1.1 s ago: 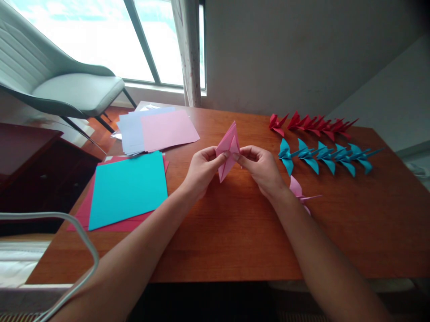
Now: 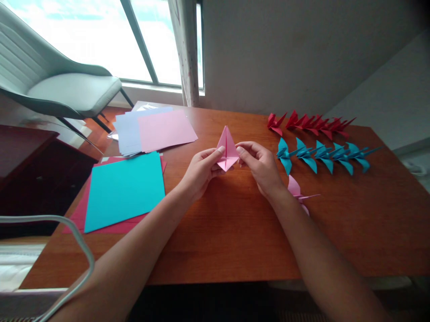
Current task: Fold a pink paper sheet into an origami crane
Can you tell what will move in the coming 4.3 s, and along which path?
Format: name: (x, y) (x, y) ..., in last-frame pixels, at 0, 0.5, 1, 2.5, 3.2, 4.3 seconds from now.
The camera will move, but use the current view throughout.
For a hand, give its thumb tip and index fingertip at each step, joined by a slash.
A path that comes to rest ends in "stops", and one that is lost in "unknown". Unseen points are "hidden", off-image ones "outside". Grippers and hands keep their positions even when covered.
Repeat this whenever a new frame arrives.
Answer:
left hand: (228, 147)/(232, 156) (233, 155)/(235, 158) (233, 154)/(236, 158) (230, 153)/(234, 154) (232, 151)/(233, 157) (234, 155)/(230, 154)
right hand: (237, 149)/(235, 149) (238, 149)/(234, 149) (220, 169)/(219, 153) (236, 154)/(235, 154) (235, 159)/(225, 165) (232, 152)/(235, 158)

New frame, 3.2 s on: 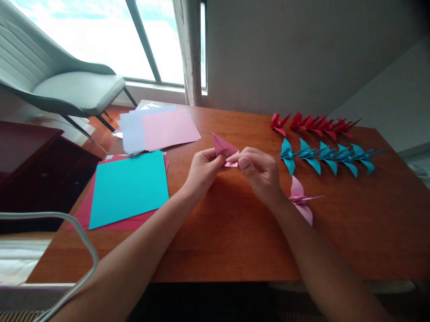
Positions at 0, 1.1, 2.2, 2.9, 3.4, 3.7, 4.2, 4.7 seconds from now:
partly folded pink origami paper: (226, 153) (229, 156) (238, 152) (227, 151) (240, 158) (240, 160) (238, 162) (236, 159)
left hand: (236, 151)/(236, 156) (238, 155)/(233, 154) (231, 159)/(233, 154) (237, 157)/(238, 158) (245, 160)/(249, 166) (246, 163)/(247, 168) (244, 162)/(244, 164) (244, 165)/(246, 163)
right hand: (240, 159)/(229, 165) (235, 152)/(238, 158) (239, 156)/(246, 167) (234, 158)/(235, 160) (237, 152)/(234, 145) (238, 150)/(233, 149) (233, 158)/(229, 148) (247, 144)/(243, 136)

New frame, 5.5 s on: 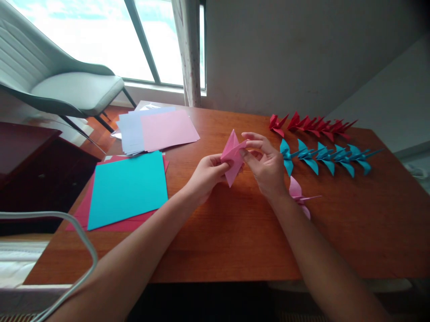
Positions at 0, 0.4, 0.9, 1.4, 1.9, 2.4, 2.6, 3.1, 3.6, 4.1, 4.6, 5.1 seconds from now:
partly folded pink origami paper: (233, 157) (224, 150) (224, 150) (229, 152) (231, 153) (232, 151) (232, 151) (232, 150) (233, 153) (238, 154) (245, 157) (250, 155)
left hand: (239, 165)/(242, 161) (229, 159)/(231, 155) (229, 151)/(228, 155) (233, 154)/(237, 156) (234, 150)/(238, 157) (236, 150)/(233, 163) (237, 153)/(233, 163) (233, 148)/(231, 159) (232, 149)/(230, 159) (243, 160)/(244, 166) (251, 171)/(244, 178) (250, 177)/(245, 182)
right hand: (240, 150)/(241, 148) (234, 162)/(226, 161) (235, 165)/(223, 167) (236, 150)/(233, 149) (237, 151)/(235, 151) (233, 153)/(236, 155) (233, 153)/(238, 158) (239, 150)/(240, 155) (237, 151)/(238, 155) (233, 156)/(235, 160) (233, 157)/(241, 163) (238, 151)/(244, 156)

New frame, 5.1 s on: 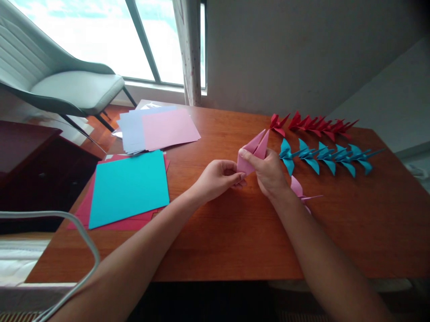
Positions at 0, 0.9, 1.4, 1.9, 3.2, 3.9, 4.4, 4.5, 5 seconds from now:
partly folded pink origami paper: (251, 155) (232, 150) (231, 152) (231, 153) (233, 153) (236, 152) (237, 143) (241, 139) (247, 144)
left hand: (251, 176)/(246, 181) (233, 147)/(236, 159) (228, 149)/(226, 165) (236, 153)/(233, 160) (238, 152)/(235, 160) (237, 152)/(233, 160) (241, 155)/(237, 164) (243, 156)/(239, 164) (248, 162)/(243, 175)
right hand: (239, 150)/(245, 155) (240, 153)/(241, 162) (240, 150)/(240, 163) (238, 151)/(239, 161) (235, 155)/(236, 159) (238, 154)/(238, 161) (242, 147)/(242, 154) (245, 146)/(244, 153) (246, 144)/(248, 158)

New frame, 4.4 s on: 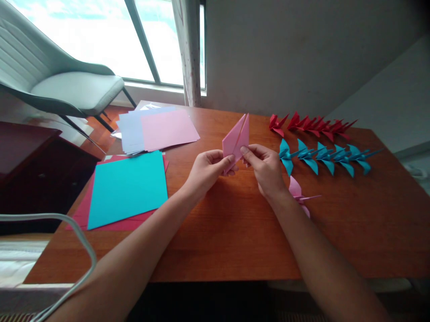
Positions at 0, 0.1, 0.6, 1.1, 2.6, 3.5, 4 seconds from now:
partly folded pink origami paper: (236, 143) (240, 139) (246, 145) (244, 154) (241, 153) (233, 170) (226, 180)
left hand: (240, 156)/(236, 164) (242, 156)/(238, 165) (247, 162)/(242, 175) (249, 165)/(246, 176) (246, 164)/(244, 170) (241, 157)/(238, 165) (240, 155)/(236, 161)
right hand: (241, 148)/(240, 155) (244, 147)/(242, 153) (245, 144)/(247, 159) (235, 153)/(224, 156) (252, 141)/(247, 145) (247, 144)/(245, 146) (237, 152)/(234, 153)

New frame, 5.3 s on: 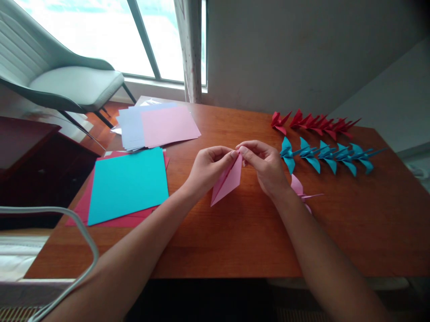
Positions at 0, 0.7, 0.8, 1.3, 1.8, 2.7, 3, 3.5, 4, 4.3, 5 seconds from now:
left hand: (244, 152)/(243, 159) (245, 153)/(239, 156) (244, 153)/(238, 156) (241, 155)/(237, 154) (241, 155)/(233, 159) (241, 156)/(232, 161) (241, 156)/(233, 161) (241, 156)/(233, 161) (238, 158)/(233, 162) (238, 159)/(234, 164) (241, 156)/(233, 161)

